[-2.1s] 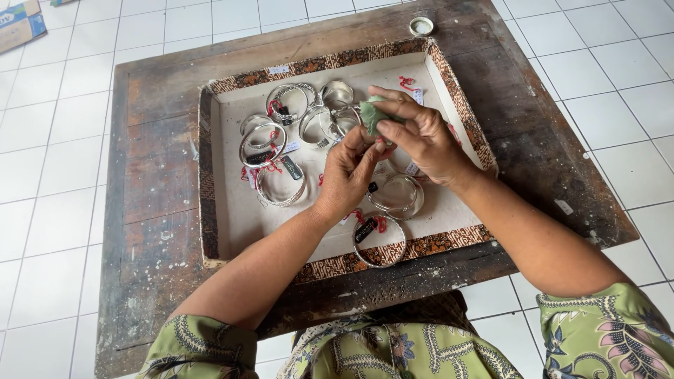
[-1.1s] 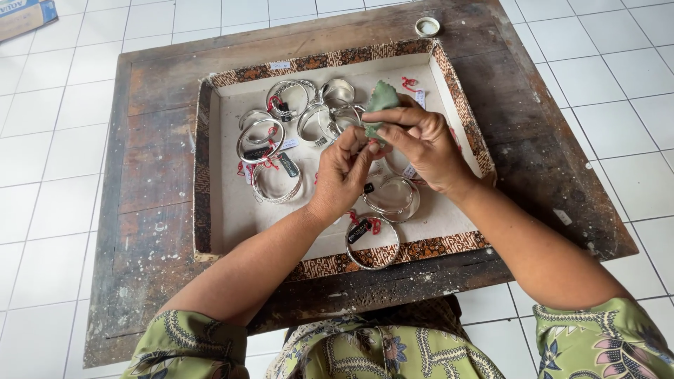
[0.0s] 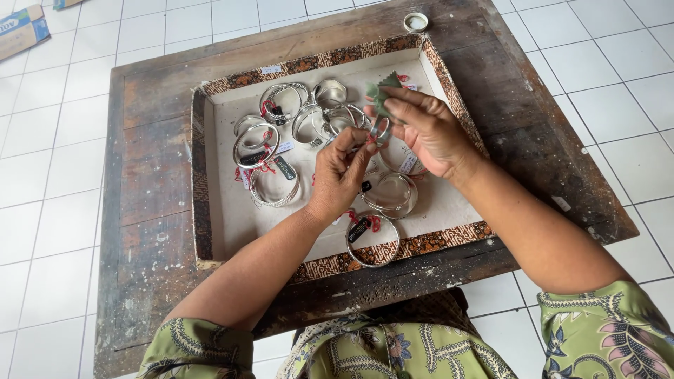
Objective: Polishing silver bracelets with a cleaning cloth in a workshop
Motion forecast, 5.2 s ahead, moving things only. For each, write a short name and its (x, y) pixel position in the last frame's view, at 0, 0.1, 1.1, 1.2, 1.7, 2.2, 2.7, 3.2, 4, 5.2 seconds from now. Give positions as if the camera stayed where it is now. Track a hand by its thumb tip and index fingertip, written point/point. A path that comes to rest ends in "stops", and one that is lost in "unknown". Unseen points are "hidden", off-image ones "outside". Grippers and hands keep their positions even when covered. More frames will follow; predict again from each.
green polishing cloth: (383, 94) (379, 103) (386, 118) (388, 119) (389, 114) (381, 137) (390, 115) (394, 106) (373, 120) (436, 91)
smooth wide silver bangle: (380, 128) hidden hidden hidden (367, 132) (363, 146) (375, 110) (388, 128) hidden (393, 126)
braided silver cuff bracelet: (286, 100) (286, 100) (286, 100) (286, 100) (286, 100) (286, 100) (288, 100) (289, 100) hidden (398, 94)
left hand: (373, 144)/(377, 143) (371, 142)/(374, 142) (382, 153)/(385, 152) (379, 152)/(381, 152) (350, 137)/(362, 145) (351, 134)/(366, 141) (287, 94)/(296, 83) (280, 113)/(273, 113) (361, 108)/(353, 119) (388, 128)/(389, 119)
right hand: (389, 102)/(376, 89) (378, 116)/(366, 92) (394, 144)/(361, 106) (394, 144)/(365, 109) (394, 125)/(373, 103) (373, 154)/(377, 152) (387, 134)/(380, 129) (398, 117)/(388, 113) (383, 127)/(377, 127) (416, 83)/(417, 85)

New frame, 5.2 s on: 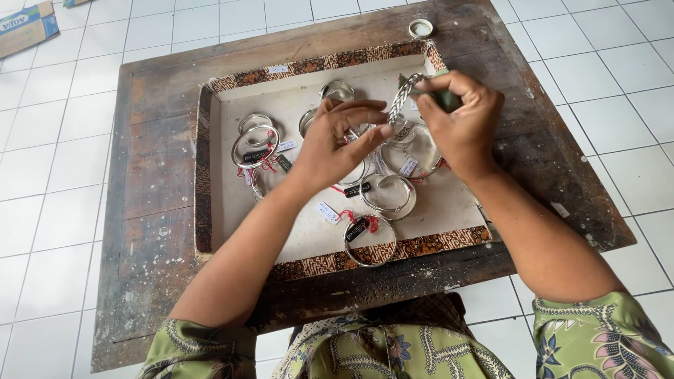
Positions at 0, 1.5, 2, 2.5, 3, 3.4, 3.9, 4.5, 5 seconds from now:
green polishing cloth: (439, 97) (405, 97) (390, 123) (389, 126) (399, 108) (404, 118) (378, 114) (384, 117) (390, 115)
braided silver cuff bracelet: (401, 99) (367, 106) (379, 106) (382, 98) (377, 106) (395, 130) (388, 127) (379, 123) (379, 120)
left hand: (391, 132)/(392, 123) (370, 129)/(369, 121) (380, 135)/(382, 133) (382, 137)/(383, 135) (359, 124)/(344, 88) (383, 139)/(398, 144) (374, 135)/(383, 127) (375, 134)/(383, 129) (373, 135)/(380, 135)
right hand: (420, 89)/(421, 91) (404, 81)/(404, 75) (379, 115)/(371, 113) (382, 114)/(379, 116) (403, 99)/(393, 114) (404, 95)/(404, 124) (371, 127)/(348, 119) (388, 104)/(361, 102) (395, 95)/(364, 101)

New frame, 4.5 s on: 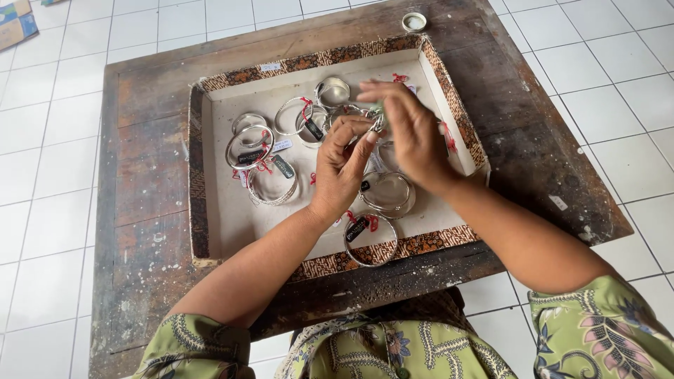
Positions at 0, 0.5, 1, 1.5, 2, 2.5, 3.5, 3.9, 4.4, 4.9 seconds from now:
green polishing cloth: (381, 116) (388, 114) (393, 115) (398, 117) (429, 84) (422, 103) (407, 114) (401, 117) (402, 118) (401, 100)
braided silver cuff bracelet: (376, 122) (376, 119) (387, 134) (388, 106) (407, 120) (401, 113) (401, 129) stops
left hand: (372, 133)/(380, 128) (370, 134)/(377, 134) (382, 144)/(390, 141) (376, 140)/(380, 147) (397, 147)/(402, 149) (383, 139)/(396, 130) (385, 150)/(392, 162) (393, 157)/(398, 171) stops
right hand: (385, 102)/(358, 100) (393, 93)/(360, 99) (392, 108)/(394, 127) (381, 122)/(372, 92) (418, 76)/(385, 80) (440, 74)/(391, 69) (363, 130)/(342, 113) (406, 91)/(375, 78) (403, 91)/(374, 96) (409, 85)/(385, 72)

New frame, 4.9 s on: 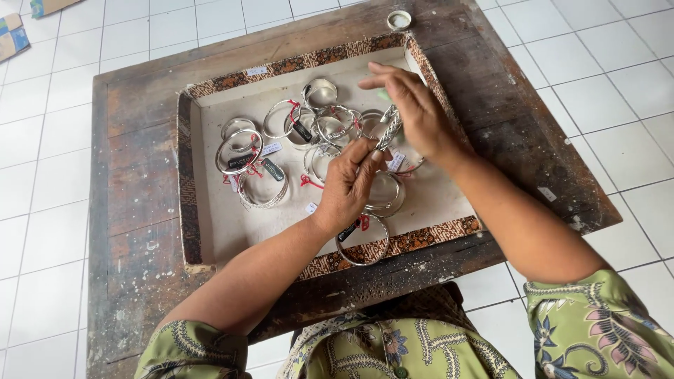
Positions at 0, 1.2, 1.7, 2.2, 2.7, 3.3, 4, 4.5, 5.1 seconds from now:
green polishing cloth: (384, 97) hidden hidden (373, 100) (392, 97) (396, 105) (420, 90) (373, 124) (380, 118)
braided silver cuff bracelet: (390, 128) (378, 140) (375, 138) (381, 132) (395, 128) (397, 126) (360, 106) (361, 114) (378, 122)
left hand: (377, 152)/(383, 168) (375, 151)/(380, 166) (370, 147)/(381, 157) (375, 149)/(387, 149) (379, 150)/(387, 151) (379, 152)/(385, 154) (349, 135)/(364, 140) (352, 135)/(365, 142) (370, 147)/(381, 159)
right hand: (390, 82)/(368, 70) (365, 101)/(347, 96) (370, 96)/(348, 109) (383, 83)/(369, 113) (391, 69)/(363, 89) (396, 76)/(373, 105) (422, 80)/(413, 68) (378, 116)/(371, 119) (386, 108)/(397, 108)

